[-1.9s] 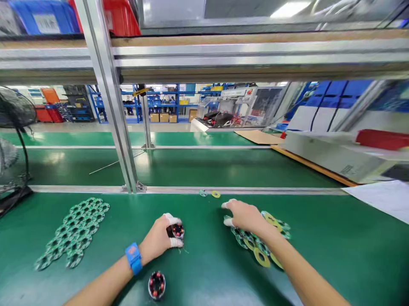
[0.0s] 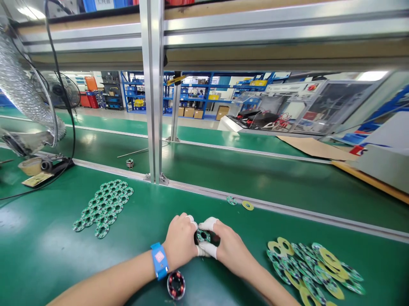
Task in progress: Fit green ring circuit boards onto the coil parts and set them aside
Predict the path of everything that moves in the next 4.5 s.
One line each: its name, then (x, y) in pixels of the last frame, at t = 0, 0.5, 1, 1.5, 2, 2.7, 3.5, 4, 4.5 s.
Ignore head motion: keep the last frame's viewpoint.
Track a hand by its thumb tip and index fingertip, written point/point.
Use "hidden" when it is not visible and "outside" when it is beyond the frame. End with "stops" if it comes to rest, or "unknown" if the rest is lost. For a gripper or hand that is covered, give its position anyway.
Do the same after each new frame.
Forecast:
black coil part with copper windings: (202, 239) (212, 242) (209, 247) (189, 176) (109, 164) stops
green ring circuit board: (203, 236) (212, 239) (211, 243) (189, 175) (109, 162) stops
black coil part with copper windings: (176, 285) (176, 285) (176, 285) (196, 266) (215, 249) (209, 248) (213, 246) (211, 241) (209, 246)
green ring circuit board: hidden hidden hidden hidden hidden hidden (239, 243) (228, 239) (211, 245)
left hand: (211, 248)/(195, 236) (198, 243)/(200, 249) (208, 261)/(208, 237) (194, 174)/(190, 168) (209, 265)/(224, 236) (209, 260)/(216, 246) (224, 252)/(223, 251) (226, 246)/(215, 244) (222, 263)/(203, 243)
right hand: (203, 243)/(198, 235) (208, 244)/(199, 229) (215, 258)/(213, 264) (171, 289)/(166, 282) (221, 261)/(213, 237) (227, 261)/(216, 249) (236, 226)/(232, 232) (227, 244)/(224, 229) (216, 252)/(207, 236)

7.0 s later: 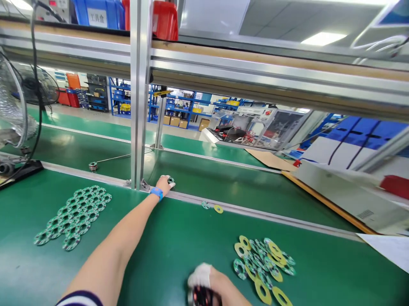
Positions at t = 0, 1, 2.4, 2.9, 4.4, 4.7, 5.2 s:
black coil part with copper windings: (171, 182) (104, 169) stops
green ring circuit board: (171, 180) (104, 167) stops
black coil part with copper windings: (201, 296) (188, 257) (185, 256) (182, 254) (191, 258) stops
green ring circuit board: hidden hidden (184, 253) (182, 250) (192, 253) (193, 249) (192, 255)
left hand: (181, 180)/(179, 177) (185, 270)/(196, 244) (195, 243)/(188, 261) (197, 276)/(182, 255) (187, 265)/(185, 270) (185, 266)/(183, 271) (190, 272)/(192, 259)
right hand: outside/(189, 293) (197, 267)/(184, 264) (195, 262)/(194, 243) (195, 260)/(191, 245) (192, 263)/(188, 245) (192, 263)/(188, 246) (207, 282)/(202, 285)

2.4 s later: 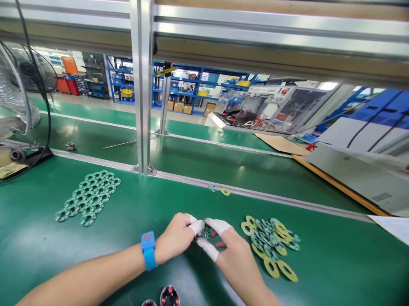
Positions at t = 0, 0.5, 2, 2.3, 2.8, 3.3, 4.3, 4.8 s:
black coil part with copper windings: (199, 234) (192, 230) (208, 235) (209, 231) (209, 235) (173, 166) (157, 160) (157, 160)
green ring circuit board: (205, 231) (199, 229) (209, 232) (210, 228) (210, 233) (173, 165) (157, 158) (157, 158)
black coil part with copper windings: (169, 297) (169, 297) (169, 297) (169, 297) (169, 297) (182, 270) (200, 230) (196, 227)
left hand: (204, 222)/(197, 238) (205, 250)/(191, 232) (195, 241)/(194, 245) (194, 242)/(192, 246) (198, 247)/(201, 236) (175, 168)/(173, 158) (190, 244)/(198, 206) (192, 236)/(199, 227)
right hand: (204, 239)/(202, 223) (204, 237)/(199, 224) (201, 239)/(196, 224) (201, 239)/(197, 225) (215, 256)/(211, 257) (171, 297)/(168, 285) (196, 235)/(194, 221) (194, 252)/(189, 248)

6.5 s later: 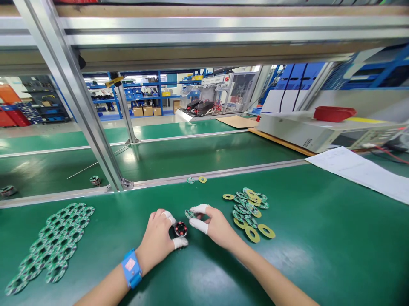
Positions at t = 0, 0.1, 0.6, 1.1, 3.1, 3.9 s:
black coil part with copper windings: (180, 229) (181, 228) (180, 229) (179, 228) (150, 172) (78, 183)
green ring circuit board: (190, 214) (186, 219) (181, 225) (180, 224) (150, 170) (77, 180)
left hand: (186, 242)/(176, 231) (186, 241)/(176, 230) (186, 235)/(176, 231) (185, 235)/(177, 231) (157, 167)/(154, 165) (179, 245)/(183, 211)
right hand: (190, 221)/(188, 214) (187, 227)/(184, 220) (185, 234)/(180, 226) (183, 233)/(184, 230) unknown

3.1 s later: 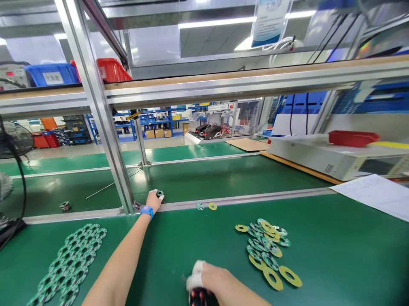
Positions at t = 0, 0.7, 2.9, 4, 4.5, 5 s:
black coil part with copper windings: (160, 196) (97, 204) stops
green ring circuit board: (160, 194) (97, 202) stops
green ring circuit board: hidden hidden (191, 256) (192, 253) (188, 261) (189, 264)
left hand: (166, 191)/(164, 188) (187, 282)/(191, 241) (187, 265)/(183, 273) (197, 288)/(181, 264) (195, 274)/(182, 268) (190, 270)/(182, 267)

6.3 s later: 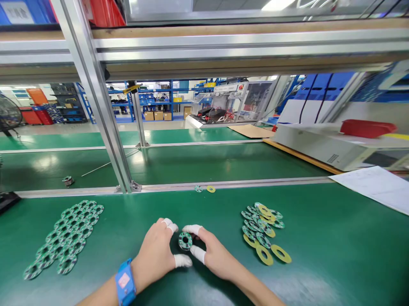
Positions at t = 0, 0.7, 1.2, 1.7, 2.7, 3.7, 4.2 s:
left hand: (188, 261)/(180, 236) (190, 253)/(179, 245) (189, 257)/(178, 245) (189, 258)/(178, 243) (192, 253)/(182, 248) (179, 251)/(183, 234) (184, 254)/(183, 262)
right hand: (193, 249)/(183, 234) (187, 247)/(183, 236) (186, 246)/(183, 237) (186, 244)/(183, 236) (186, 248)/(184, 239) (188, 252)/(183, 239) (193, 253)/(185, 237)

